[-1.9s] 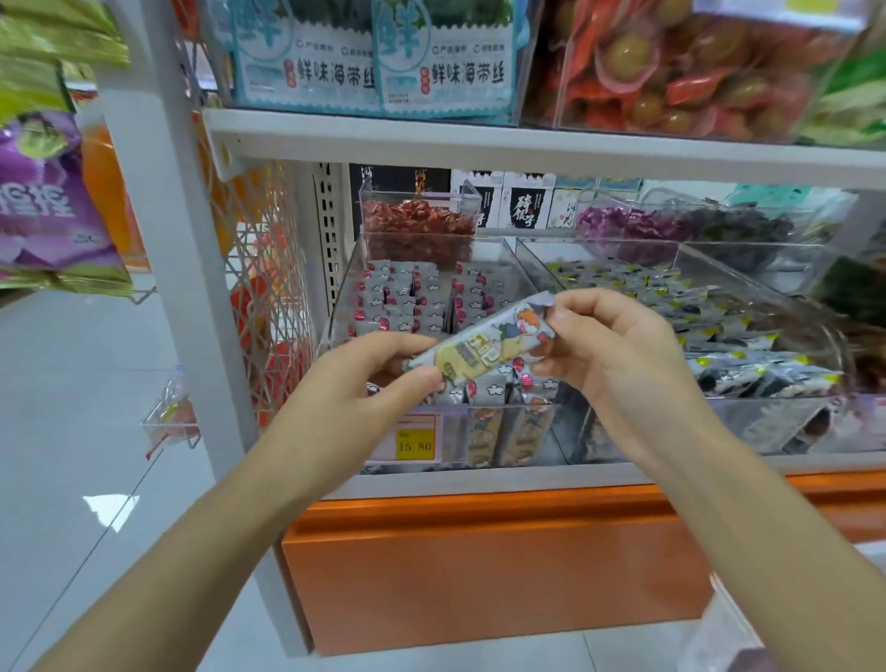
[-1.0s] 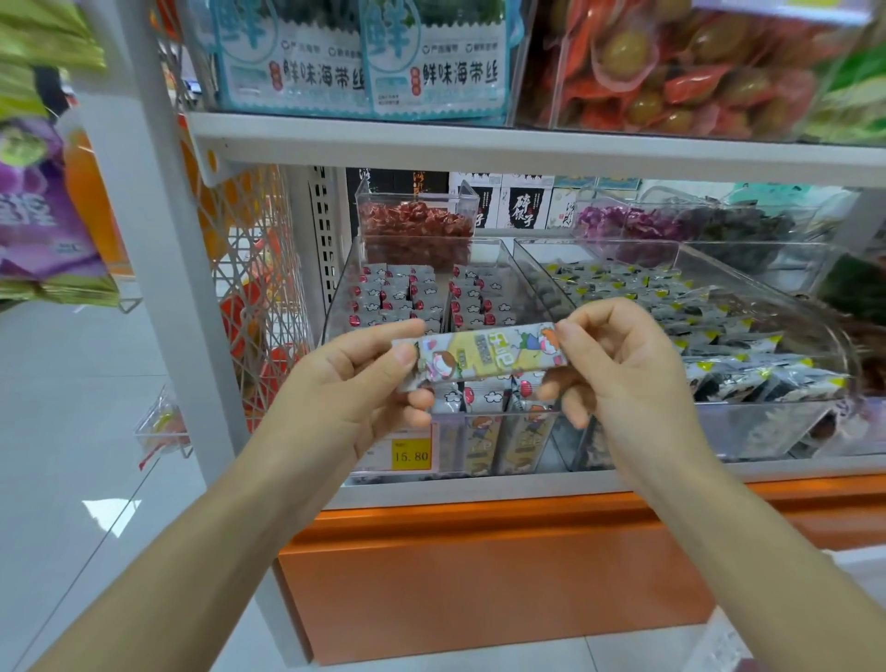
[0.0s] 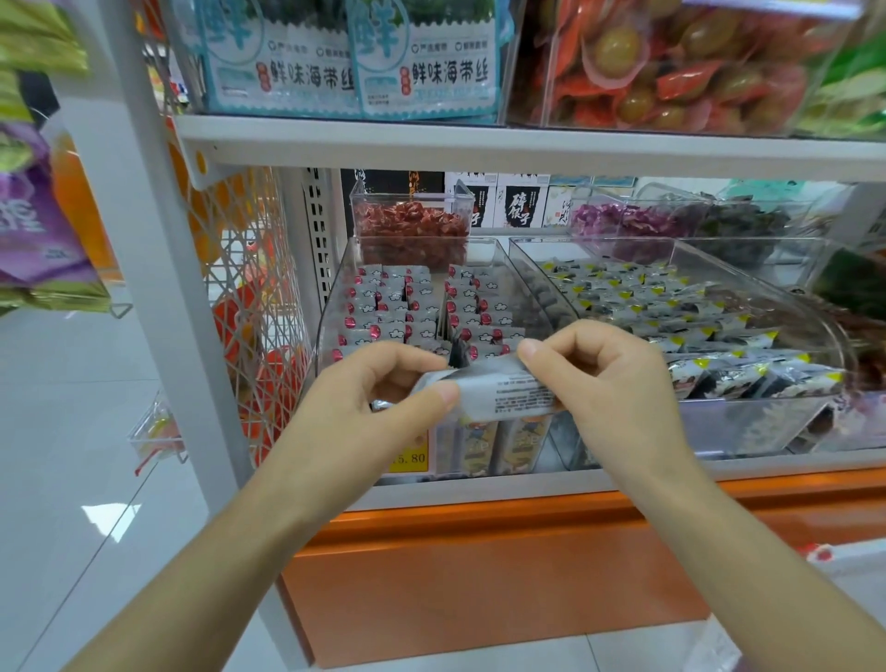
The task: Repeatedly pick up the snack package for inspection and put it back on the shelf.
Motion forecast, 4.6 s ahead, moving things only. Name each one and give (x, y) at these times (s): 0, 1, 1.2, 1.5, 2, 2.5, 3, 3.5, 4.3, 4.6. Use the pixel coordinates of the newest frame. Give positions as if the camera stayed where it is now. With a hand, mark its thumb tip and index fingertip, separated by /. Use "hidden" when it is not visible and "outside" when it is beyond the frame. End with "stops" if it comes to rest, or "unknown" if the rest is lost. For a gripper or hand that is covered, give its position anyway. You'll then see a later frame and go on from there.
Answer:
silver and yellow cartoon snack bar: (487, 391) (446, 348) (470, 344) (426, 359) (394, 400) stops
silver and yellow cartoon snack bar: hidden hidden hidden hidden hidden (388, 378) (432, 321) (449, 349) (450, 351) (452, 362)
left hand: (448, 386)/(459, 363) (392, 352)/(417, 324) (397, 364)/(389, 319) (385, 420)/(372, 341) (391, 433)/(360, 329) (396, 422)/(367, 318) (361, 346)/(364, 291) (381, 342)/(396, 345) (380, 335)/(401, 317) (401, 357)/(408, 321)
right hand: (517, 341)/(525, 374) (485, 370)/(488, 320) (507, 330)/(506, 313) (446, 334)/(443, 315) (369, 391)/(382, 401) (370, 366)/(382, 363) (496, 270)/(488, 273) (517, 325)/(507, 336) (518, 328)/(502, 327) (503, 340)/(491, 324)

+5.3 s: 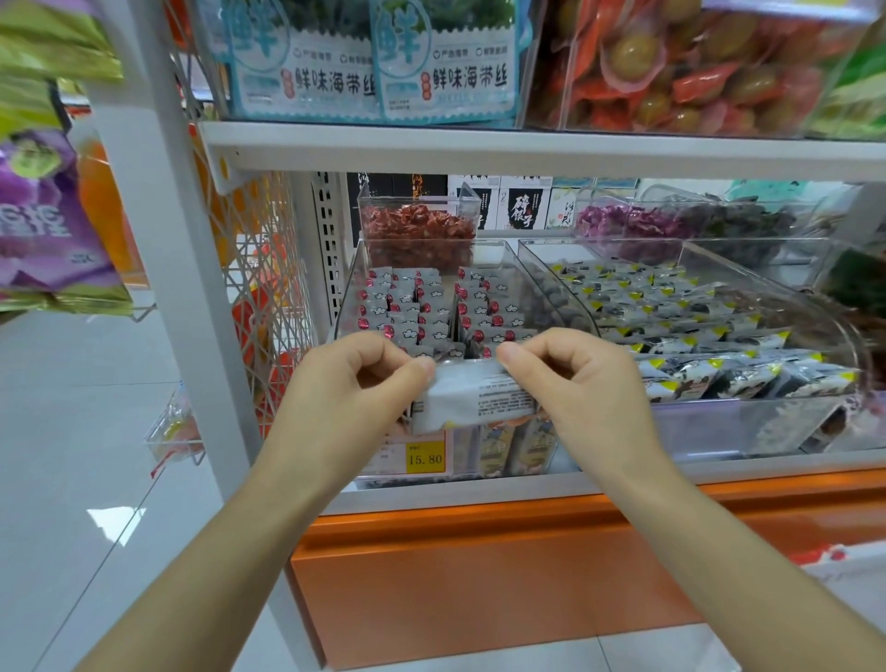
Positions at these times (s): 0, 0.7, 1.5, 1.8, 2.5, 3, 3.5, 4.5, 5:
silver and yellow cartoon snack bar: (472, 394) (477, 330) (480, 325) (422, 352) (403, 377) stops
silver and yellow cartoon snack bar: hidden hidden hidden hidden (401, 350) (416, 292) (467, 335) (481, 337) (494, 358)
left hand: (431, 356)/(426, 385) (401, 330)/(404, 309) (404, 387)/(402, 393) (382, 402)/(377, 396) (376, 372)/(376, 363) (340, 343)/(361, 323) (395, 332)/(418, 333) (421, 329)/(422, 330) (449, 363)/(455, 324)
right hand: (498, 344)/(499, 378) (510, 322)/(514, 299) (498, 310)/(507, 296) (402, 342)/(419, 316) (410, 339)/(413, 332) (457, 247)/(454, 253) (531, 316)/(523, 329) (527, 335)/(537, 333) (526, 322)/(533, 347)

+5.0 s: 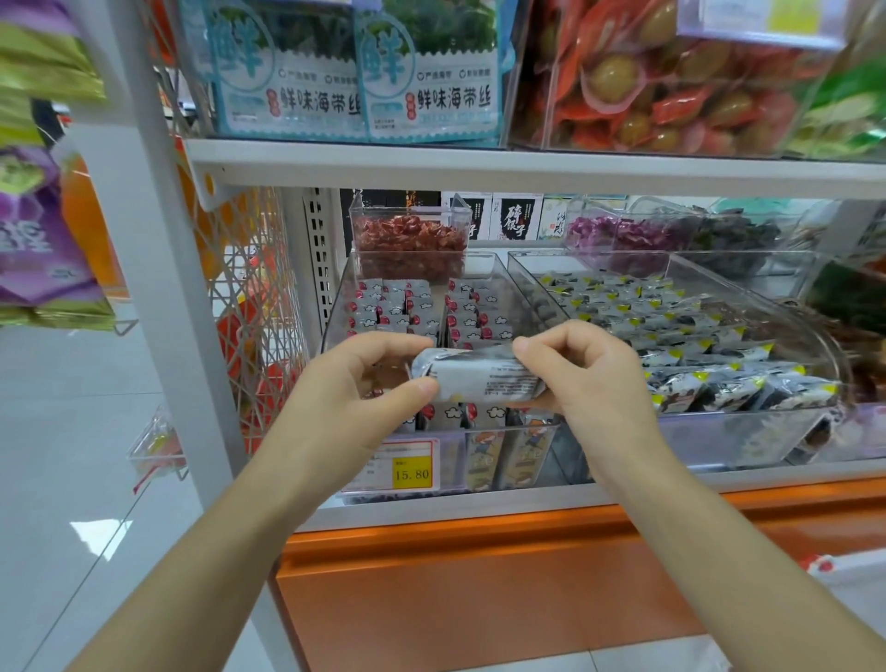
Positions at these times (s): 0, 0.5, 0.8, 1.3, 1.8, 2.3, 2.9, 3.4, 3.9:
silver and yellow cartoon snack bar: (478, 376) (461, 393) (461, 390) (453, 341) (455, 320) (388, 370) (387, 368) (387, 368) hidden
silver and yellow cartoon snack bar: hidden hidden hidden hidden hidden hidden (390, 348) (418, 303) (471, 354)
left hand: (434, 378)/(441, 340) (420, 357)/(403, 386) (415, 353)/(405, 388) (420, 358)/(415, 303) (398, 383)/(405, 361) (372, 378)/(365, 344) (366, 372)/(359, 339) (362, 339)/(355, 286) (407, 354)/(420, 357)
right hand: (512, 337)/(519, 362) (492, 350)/(501, 381) (492, 348)/(498, 375) (494, 356)/(491, 307) (462, 295)/(475, 279) (379, 359)/(384, 366) (370, 345)/(378, 346) (461, 255)/(459, 264) (531, 324)/(523, 337)

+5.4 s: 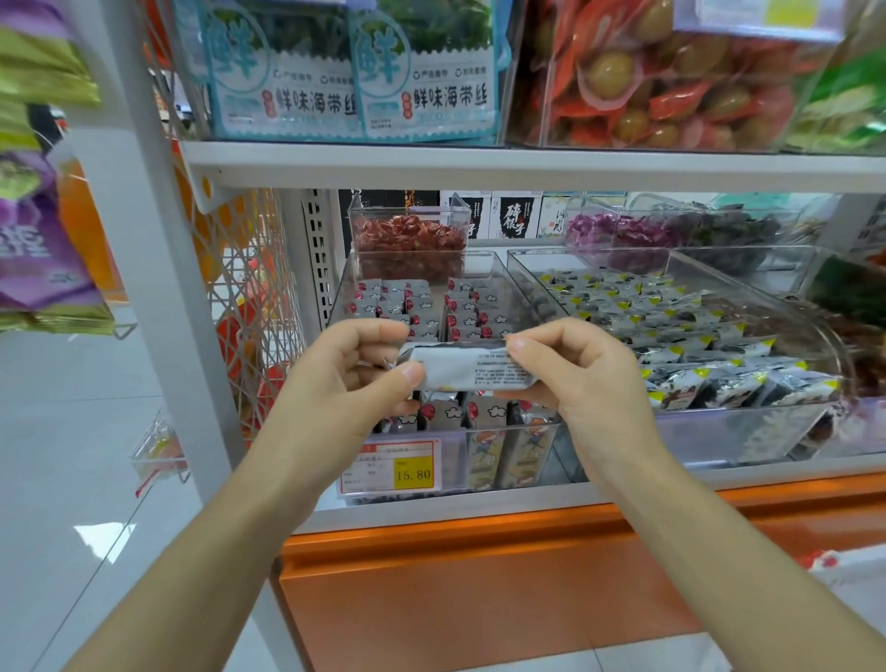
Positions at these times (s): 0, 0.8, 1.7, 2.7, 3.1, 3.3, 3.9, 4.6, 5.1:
silver and yellow cartoon snack bar: (467, 367) (458, 388) (467, 297) (381, 348) (381, 348) (381, 348) (381, 348) hidden hidden
silver and yellow cartoon snack bar: hidden hidden hidden (393, 322) (388, 313) (392, 318) (398, 303) (464, 349) (466, 351)
left hand: (419, 368)/(410, 330) (413, 354)/(417, 379) (436, 363)/(416, 351) (406, 389)/(380, 336) (395, 370)/(385, 332) (373, 358)/(370, 329) (367, 343)/(367, 307) (401, 335)/(400, 343) (393, 340)/(406, 331)
right hand: (508, 341)/(507, 358) (494, 346)/(495, 369) (479, 275)/(498, 270) (405, 297)/(386, 303) (382, 286)/(382, 293) (393, 296)/(389, 300) (410, 263)/(408, 270) (527, 325)/(518, 347) (535, 328)/(535, 345)

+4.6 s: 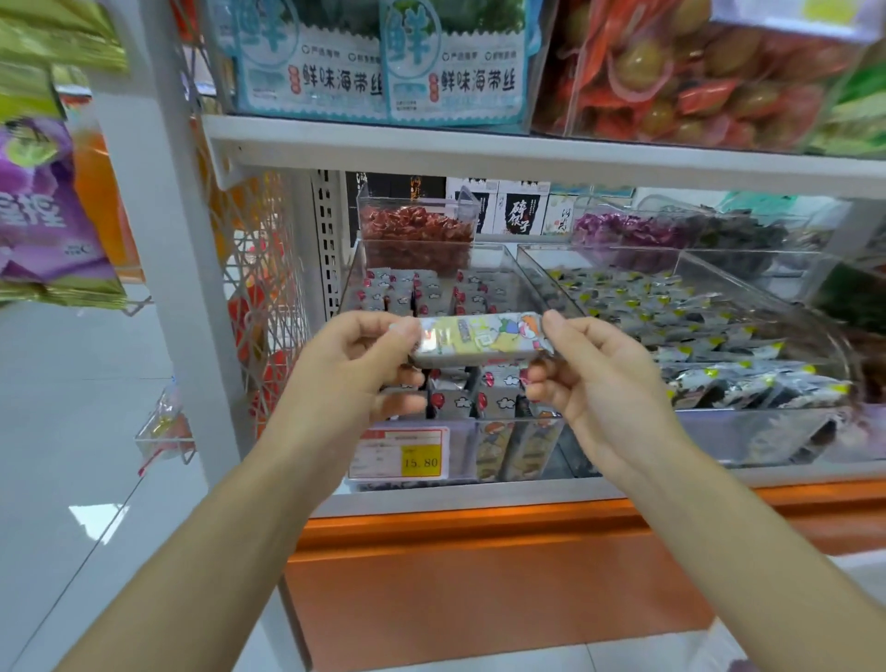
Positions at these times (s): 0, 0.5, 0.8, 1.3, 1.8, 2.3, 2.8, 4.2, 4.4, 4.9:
silver and yellow cartoon snack bar: (479, 338) (480, 341) (483, 340) (494, 365) (484, 387) (484, 386) (478, 328) (400, 322) (400, 322) hidden
silver and yellow cartoon snack bar: hidden hidden hidden hidden hidden hidden hidden (401, 303) (401, 284) (478, 329)
left hand: (417, 322)/(415, 330) (407, 327)/(420, 319) (421, 325)/(436, 323) (447, 358)/(456, 310) (450, 352)/(433, 380) (449, 355)/(446, 372) (435, 333)/(418, 291) (427, 357)/(405, 329) (419, 345)/(403, 320) (411, 319)/(416, 292)
right hand: (543, 317)/(533, 339) (550, 320)/(549, 338) (538, 339)/(543, 339) (535, 334)/(537, 358) (516, 342)/(523, 373) (517, 339)/(522, 369) (511, 333)/(512, 294) (393, 306)/(398, 309) (398, 254)/(399, 262) (545, 313)/(534, 318)

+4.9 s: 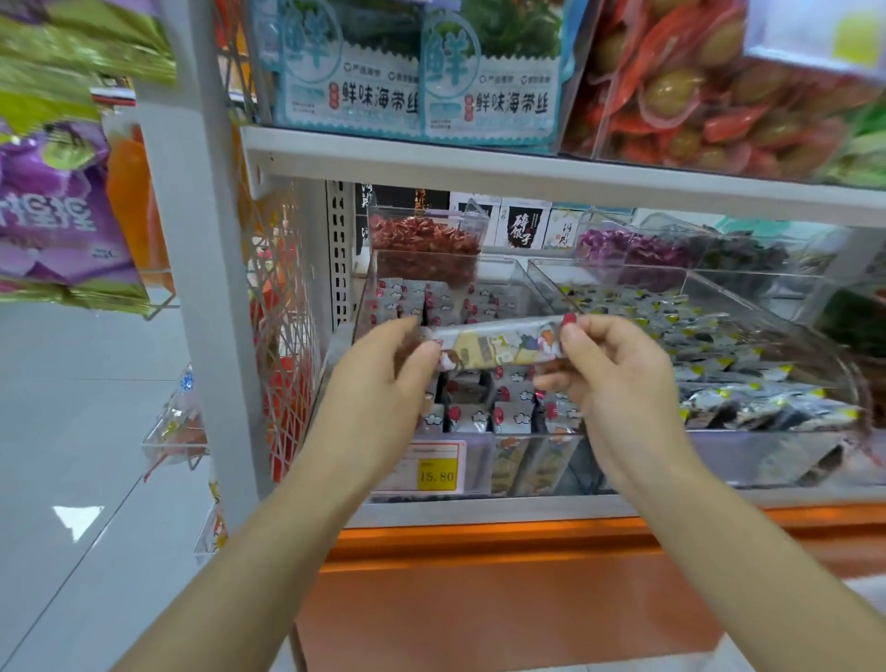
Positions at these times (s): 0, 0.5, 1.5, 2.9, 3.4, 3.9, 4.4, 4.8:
silver and yellow cartoon snack bar: (497, 344) (500, 353) (515, 383) (502, 324) (430, 296) (411, 309) hidden hidden
silver and yellow cartoon snack bar: hidden hidden hidden hidden hidden (414, 290) (417, 284) (476, 325)
left hand: (432, 332)/(437, 305) (434, 347)/(450, 343) (483, 368)/(489, 346) (465, 337)/(440, 279) (444, 360)/(407, 334) (442, 362)/(409, 336) (430, 353)/(409, 335) (433, 336)/(411, 281)
right hand: (564, 330)/(553, 334) (570, 341)/(564, 355) (551, 359)/(549, 363) (529, 319)/(526, 309) (418, 288)/(430, 282) (424, 273)/(410, 281) (417, 252)/(423, 258) (541, 306)/(536, 311)

